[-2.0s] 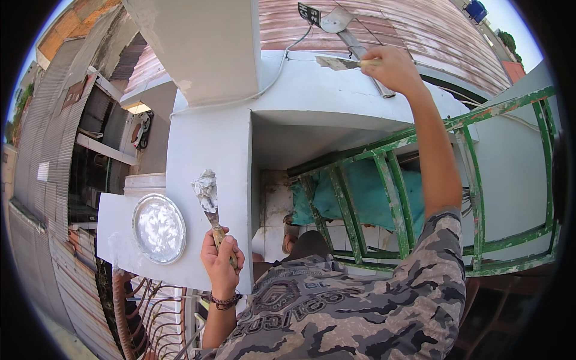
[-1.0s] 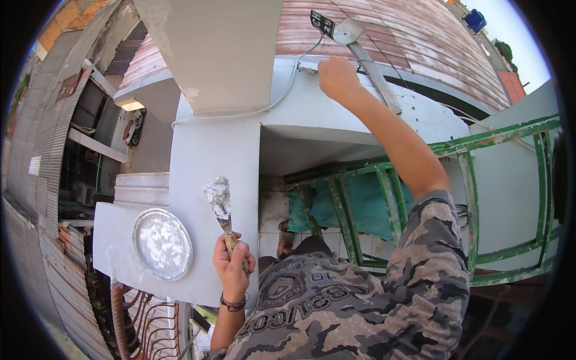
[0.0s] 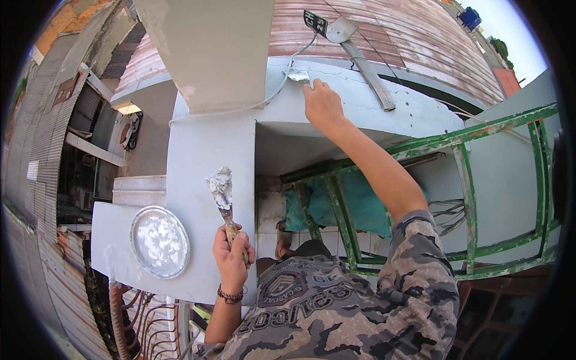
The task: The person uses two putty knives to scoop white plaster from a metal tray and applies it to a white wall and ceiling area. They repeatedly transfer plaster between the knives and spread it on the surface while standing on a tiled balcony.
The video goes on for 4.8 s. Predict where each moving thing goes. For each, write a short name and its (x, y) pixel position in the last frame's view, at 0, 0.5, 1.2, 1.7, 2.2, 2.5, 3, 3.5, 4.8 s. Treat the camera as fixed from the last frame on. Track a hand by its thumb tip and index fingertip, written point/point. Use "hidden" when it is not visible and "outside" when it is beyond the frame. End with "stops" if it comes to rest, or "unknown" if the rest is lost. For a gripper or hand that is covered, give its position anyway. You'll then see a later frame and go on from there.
wide putty knife with wooden handle: (303, 79) (304, 75) (311, 77) (352, 84) (368, 111) (391, 99) (351, 80) (357, 88) (363, 69)
left hand: (242, 232)/(239, 228) (238, 234)/(235, 229) (238, 233)/(235, 228) (238, 220)/(236, 217) (231, 234)/(229, 228) (233, 236)/(232, 232) (236, 233)/(235, 230) (232, 231)/(231, 227) (238, 235)/(236, 231)
right hand: (312, 99)/(311, 92) (316, 83)/(313, 80) (324, 86)/(322, 84) (373, 90)/(366, 94) (388, 122)/(376, 123) (401, 111)/(393, 111) (353, 95)/(356, 92) (362, 97)/(364, 94) (370, 63)/(374, 65)

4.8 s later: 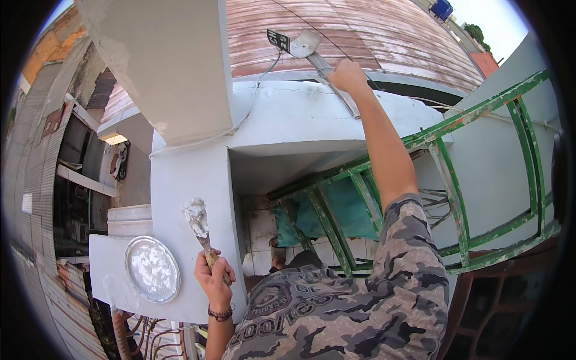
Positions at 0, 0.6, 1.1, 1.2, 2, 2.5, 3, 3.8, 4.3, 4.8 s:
narrow putty knife with wooden handle: (205, 241) (206, 250) (204, 249) (205, 249) (204, 250) (203, 249) (202, 247) (200, 256) (203, 254) (207, 252)
wide putty knife with wooden handle: (326, 81) (320, 73) (316, 70) (320, 70) (299, 108) (296, 93) (286, 96) (275, 104) (282, 97) (290, 91)
right hand: (332, 75)/(336, 76) (325, 64)/(328, 70) (329, 64)/(331, 71) (330, 65)/(332, 71) (308, 115)/(309, 109) (304, 100)/(308, 101) (293, 106)/(294, 101) (285, 111)/(288, 108) (291, 106)/(290, 102) (297, 104)/(298, 98)

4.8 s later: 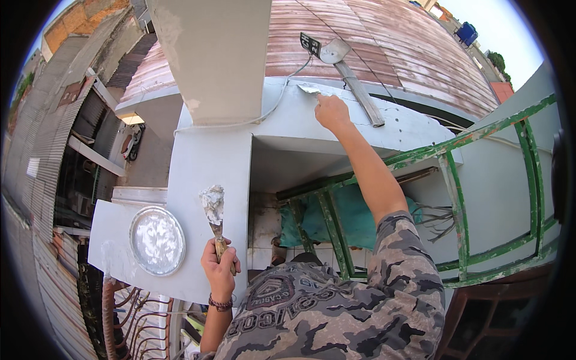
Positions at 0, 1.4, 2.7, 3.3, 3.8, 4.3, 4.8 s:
narrow putty knife with wooden handle: (217, 230) (249, 220) (249, 238) (237, 223) (242, 223) (238, 218) (224, 222)
wide putty knife with wooden handle: (315, 93) (316, 179) (280, 228) (279, 232) (294, 210) (286, 220) (284, 215)
left hand: (231, 247)/(229, 243) (254, 243)/(252, 240) (255, 264)/(252, 265) (247, 255)/(244, 257) (248, 246)/(243, 248) (241, 241)/(232, 242) (228, 247)/(220, 248)
right hand: (320, 105)/(321, 100) (334, 193)/(319, 185) (289, 253)/(284, 242) (298, 246)/(294, 237) (311, 235)/(293, 237) (298, 244)/(287, 240) (301, 231)/(306, 217)

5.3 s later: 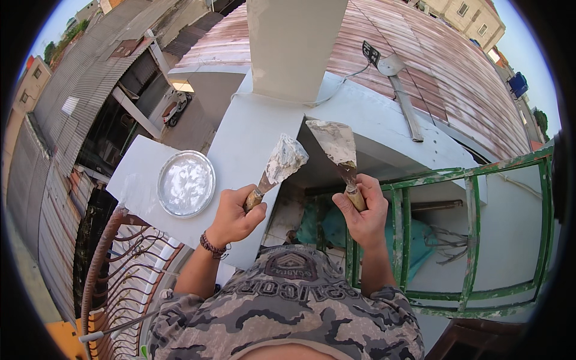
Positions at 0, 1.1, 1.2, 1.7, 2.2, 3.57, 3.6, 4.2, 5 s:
narrow putty knife with wooden handle: (267, 182) (277, 177) (291, 175) (295, 159) (307, 166) (319, 174) (319, 176) (317, 183) (325, 188)
wide putty knife with wooden handle: (347, 168) (378, 187) (384, 196) (367, 208) (356, 187) (458, 140) (457, 141) (448, 136) (439, 142)
left hand: (263, 205)/(253, 208) (278, 189)/(270, 188) (287, 186)/(279, 184) (293, 177)/(284, 175) (302, 193)/(294, 184) (321, 190)/(314, 193) (321, 191)/(315, 194) (321, 199)/(315, 200) (327, 202)/(320, 201)
right hand: (338, 196)/(347, 181) (386, 210)/(381, 199) (394, 217)/(388, 207) (380, 237)/(378, 223) (370, 222)/(379, 204) (466, 143)/(467, 148) (464, 142)/(465, 147) (455, 138)/(458, 138) (439, 153)/(441, 151)

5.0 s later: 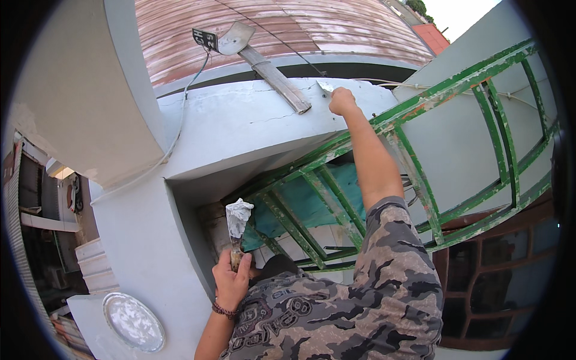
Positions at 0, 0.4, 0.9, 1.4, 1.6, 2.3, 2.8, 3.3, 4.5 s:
wide putty knife with wooden handle: (328, 90) (332, 92) (324, 88) (318, 90) (317, 96) (330, 98) (312, 85) (318, 82) (315, 73)
right hand: (333, 102)/(335, 98) (341, 97)/(342, 94) (326, 103)/(328, 97) (326, 108)/(324, 98) (326, 116)/(321, 106) (340, 98)/(341, 97) (320, 90)/(322, 88) (326, 92)/(325, 86) (328, 70)/(330, 67)

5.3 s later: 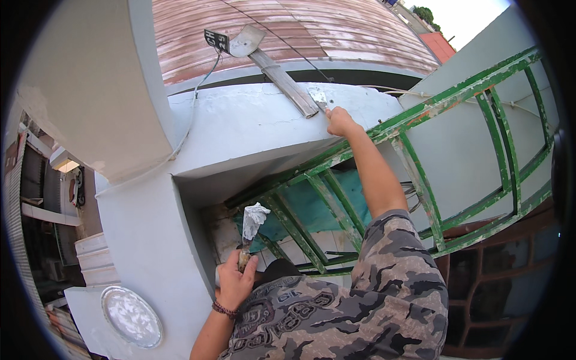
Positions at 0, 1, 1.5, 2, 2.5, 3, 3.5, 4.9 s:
narrow putty knife with wooden handle: (247, 241) (244, 238) (245, 239) (244, 239) (245, 239) (243, 235) (227, 260) (214, 276)
wide putty knife with wooden handle: (322, 104) (321, 92) (323, 87) (318, 95) (326, 96) (335, 105) (297, 213) (290, 251)
left hand: (256, 257)/(248, 257) (253, 255)/(246, 254) (254, 255)/(246, 254) (253, 256)/(245, 255) (254, 256)/(247, 255) (252, 252)/(246, 255) (239, 277)/(231, 281) (219, 291)/(212, 294)
right hand: (332, 122)/(331, 116) (333, 97)/(333, 94) (335, 92)/(334, 89) (332, 97)/(331, 95) (336, 101)/(335, 98) (355, 115)/(345, 116) (322, 223)/(307, 214) (318, 260)/(312, 253)

